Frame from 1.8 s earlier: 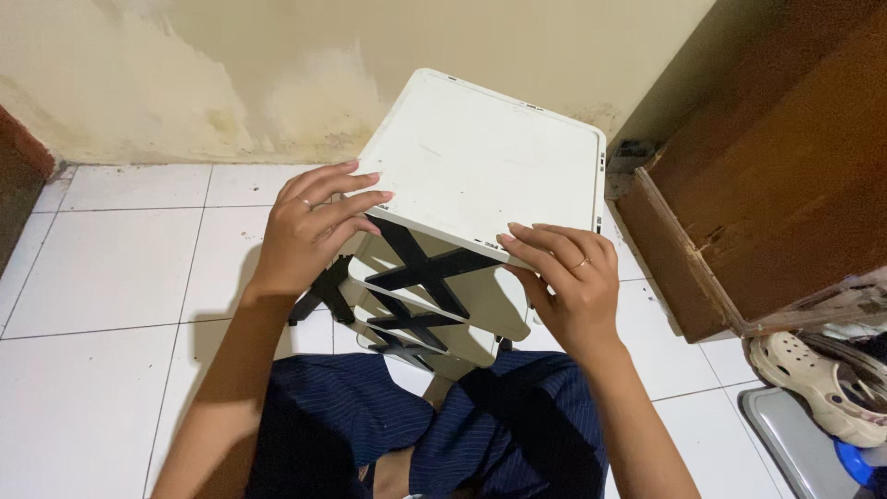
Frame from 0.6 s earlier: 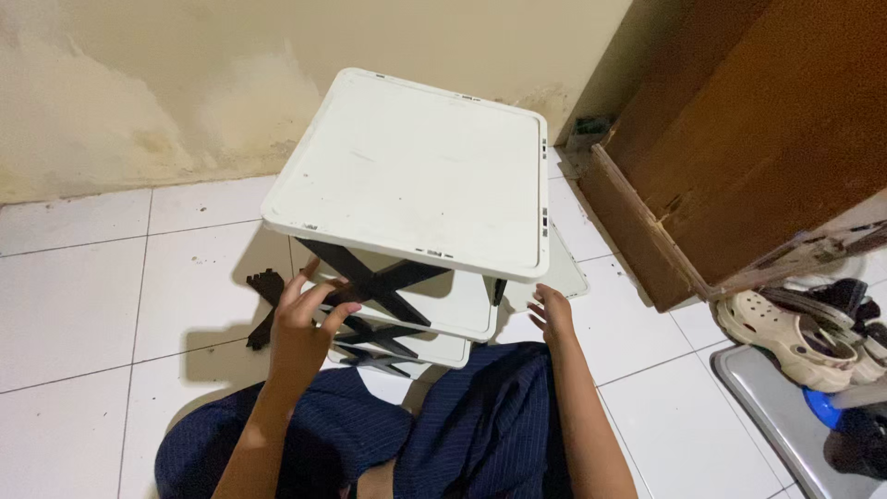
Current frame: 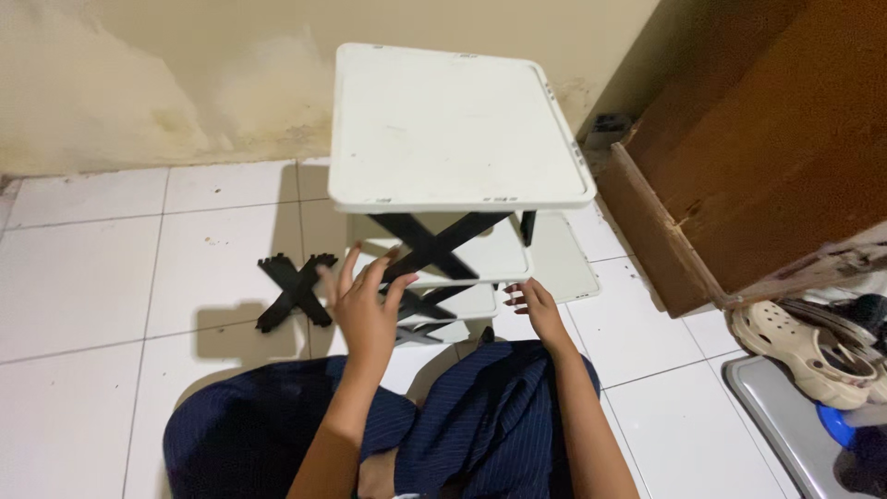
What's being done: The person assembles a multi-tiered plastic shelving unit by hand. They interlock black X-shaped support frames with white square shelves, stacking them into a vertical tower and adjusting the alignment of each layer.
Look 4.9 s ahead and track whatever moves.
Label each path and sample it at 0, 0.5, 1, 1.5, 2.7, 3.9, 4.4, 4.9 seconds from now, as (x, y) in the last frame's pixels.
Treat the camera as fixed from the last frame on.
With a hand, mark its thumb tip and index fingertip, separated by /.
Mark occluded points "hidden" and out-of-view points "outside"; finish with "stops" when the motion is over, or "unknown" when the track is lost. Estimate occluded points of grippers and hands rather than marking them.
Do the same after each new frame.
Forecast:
black X-shaped support frame: (297, 288) (297, 288) (297, 288) (294, 275) (388, 331) (468, 81) (472, 100) (471, 108)
left hand: (414, 276)/(396, 259) (389, 280)/(381, 260) (291, 309)/(264, 287) (288, 304)/(281, 308) (379, 354)/(356, 332) (410, 169)/(403, 143) (412, 185)/(409, 161) (411, 188)/(406, 173)
right hand: (524, 282)/(510, 282) (492, 306)/(488, 293) (492, 303)/(490, 286) (491, 301)/(489, 285) (461, 369)/(441, 337) (451, 88)/(423, 110) (457, 107)/(427, 125) (460, 119)/(430, 137)

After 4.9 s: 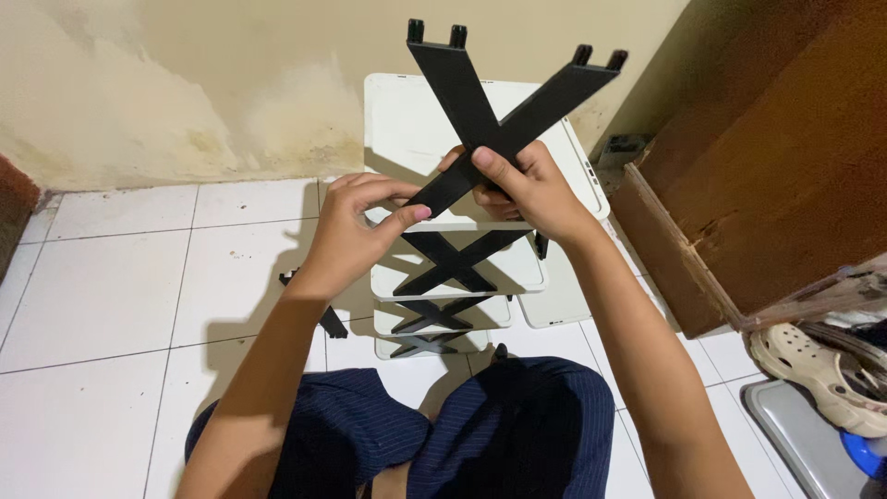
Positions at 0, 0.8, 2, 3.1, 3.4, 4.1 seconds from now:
black X-shaped support frame: (491, 147) (487, 158) (480, 142) (411, 105) (400, 105) (376, 99)
black X-shaped support frame: (324, 310) (324, 310) (324, 310) (278, 285) (235, 275) (537, 272)
left hand: (428, 215)/(423, 200) (429, 227)/(418, 214) (297, 305)/(292, 282) (299, 320)/(284, 323) (286, 300)/(262, 296) (477, 333)/(456, 289)
right hand: (476, 152)/(446, 168) (477, 164)/(447, 176) (464, 150)/(437, 157) (393, 114)/(386, 109) (384, 112)/(399, 107) (535, 296)/(521, 285)

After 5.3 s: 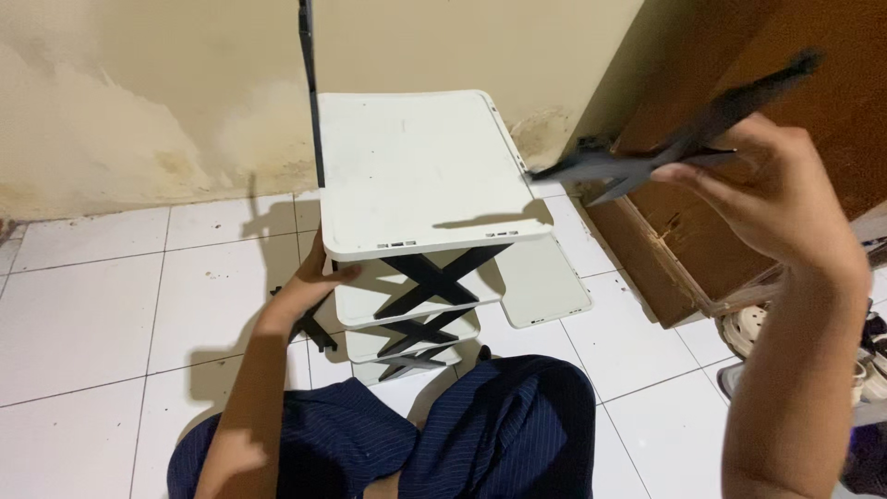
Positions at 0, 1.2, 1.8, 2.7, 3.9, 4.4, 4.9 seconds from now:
white tiered shelving unit: (427, 236) (410, 248) stops
black X-shaped support frame: (665, 158) (471, 120) (446, 151) (449, 166) (453, 179) stops
left hand: (365, 271)/(331, 216) (414, 208)/(412, 202) (405, 216)/(393, 204) (408, 229)/(394, 218) (408, 238)/(391, 225) (406, 235)/(393, 227) (412, 239)/(395, 222)
right hand: (668, 175)/(672, 155) (458, 195)/(408, 167) (435, 192)/(442, 188) (438, 189)/(414, 186) (440, 201)/(424, 205) (438, 199)/(444, 219) (410, 193)/(409, 206)

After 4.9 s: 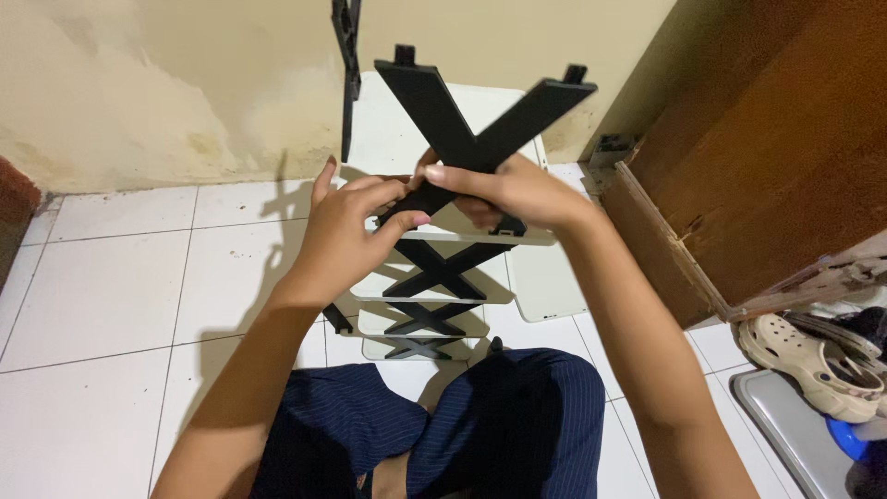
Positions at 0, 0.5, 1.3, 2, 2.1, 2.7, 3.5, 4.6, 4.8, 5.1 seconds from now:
white tiered shelving unit: (437, 233) (437, 233) (437, 233) (437, 233) (437, 233) (437, 233) (437, 233) (447, 231) (463, 224) (463, 215)
black X-shaped support frame: (349, 69) (349, 69) (349, 69) (349, 69) (349, 69) (349, 69) (349, 69) (388, 38) (435, 31) (454, 27)
black X-shaped support frame: (468, 158) (472, 162) (474, 167) (469, 167) (475, 170) (461, 179) (457, 172) (461, 169) (439, 148) (404, 118)
left hand: (431, 223)/(413, 205) (424, 220)/(414, 209) (426, 222)/(414, 204) (416, 204)/(414, 183) (403, 167)/(397, 111) (380, 82)/(433, 136) (361, 92)/(420, 141) (283, 217)/(269, 182) (278, 258)/(267, 232) (310, 318)/(295, 298)
right hand: (431, 176)/(429, 189) (440, 175)/(424, 190) (440, 181)/(426, 192) (432, 179)/(422, 194) (435, 180)/(424, 193) (439, 198)/(458, 198) (435, 203)/(441, 192) (423, 176)/(407, 179) (412, 148)/(398, 147) (384, 128)/(377, 116)

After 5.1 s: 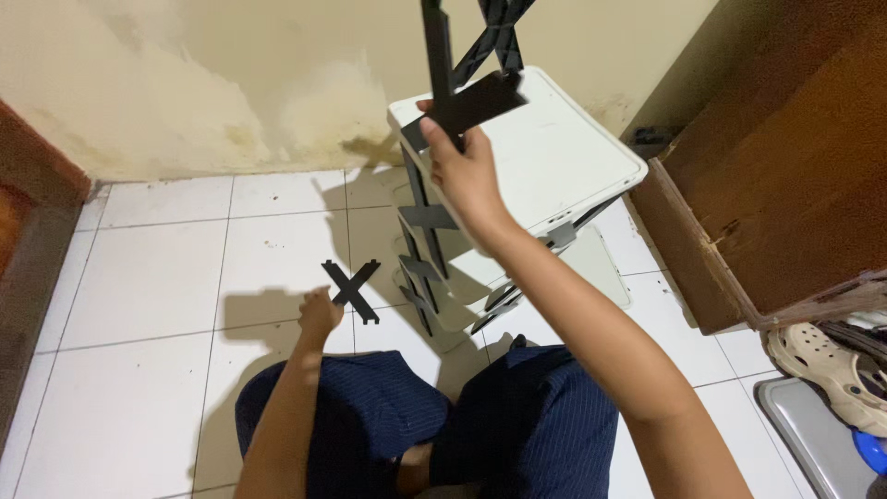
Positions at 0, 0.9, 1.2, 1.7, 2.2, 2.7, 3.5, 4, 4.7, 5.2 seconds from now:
white tiered shelving unit: (499, 208) (473, 216) stops
black X-shaped support frame: (448, 114) (368, 89) stops
black X-shaped support frame: (349, 290) (352, 275) (323, 276) (354, 276) (602, 177) (574, 136) (598, 263) (563, 132) (549, 154) (554, 161)
left hand: (341, 299)/(327, 279) (354, 319)/(327, 302) (302, 301)/(298, 308) (251, 350)/(248, 331) (507, 237)/(498, 217) (492, 216)/(484, 195) (534, 264)/(543, 235) (504, 181)/(489, 166) (502, 202)/(487, 187) (493, 205)/(485, 193)
right hand: (425, 121)/(417, 109) (426, 147)/(423, 98) (575, 166)/(543, 157) (545, 288)/(516, 260) (580, 213)/(566, 207) (557, 164)/(543, 168) (588, 277)/(567, 236) (575, 182)/(567, 151) (548, 209)/(542, 195) (548, 216)/(544, 201)

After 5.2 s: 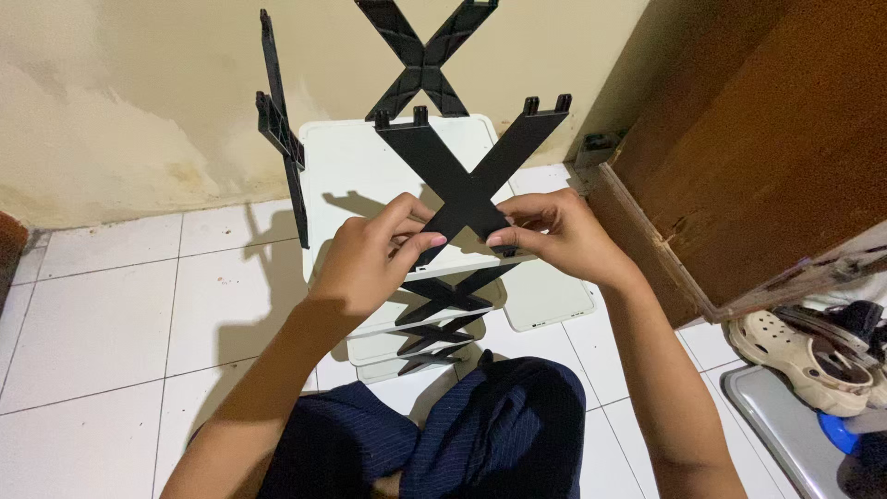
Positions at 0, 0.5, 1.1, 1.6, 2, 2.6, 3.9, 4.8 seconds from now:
white square shelf panel: (546, 290) (546, 290) (546, 290) (546, 290) (546, 290) (540, 265) (625, 193) outside
left hand: (431, 236)/(424, 223) (430, 239)/(427, 229) (428, 241)/(421, 230) (352, 262)/(358, 242) (325, 256)/(272, 214) (313, 263)/(291, 225) (309, 243)/(292, 201) (204, 95)/outside
right hand: (492, 240)/(487, 225) (496, 245)/(490, 230) (491, 246)/(486, 230) (607, 231)/(602, 223) (549, 312)/(548, 313) (542, 306)/(540, 313) (659, 239)/(648, 240) (764, 11)/(731, 11)

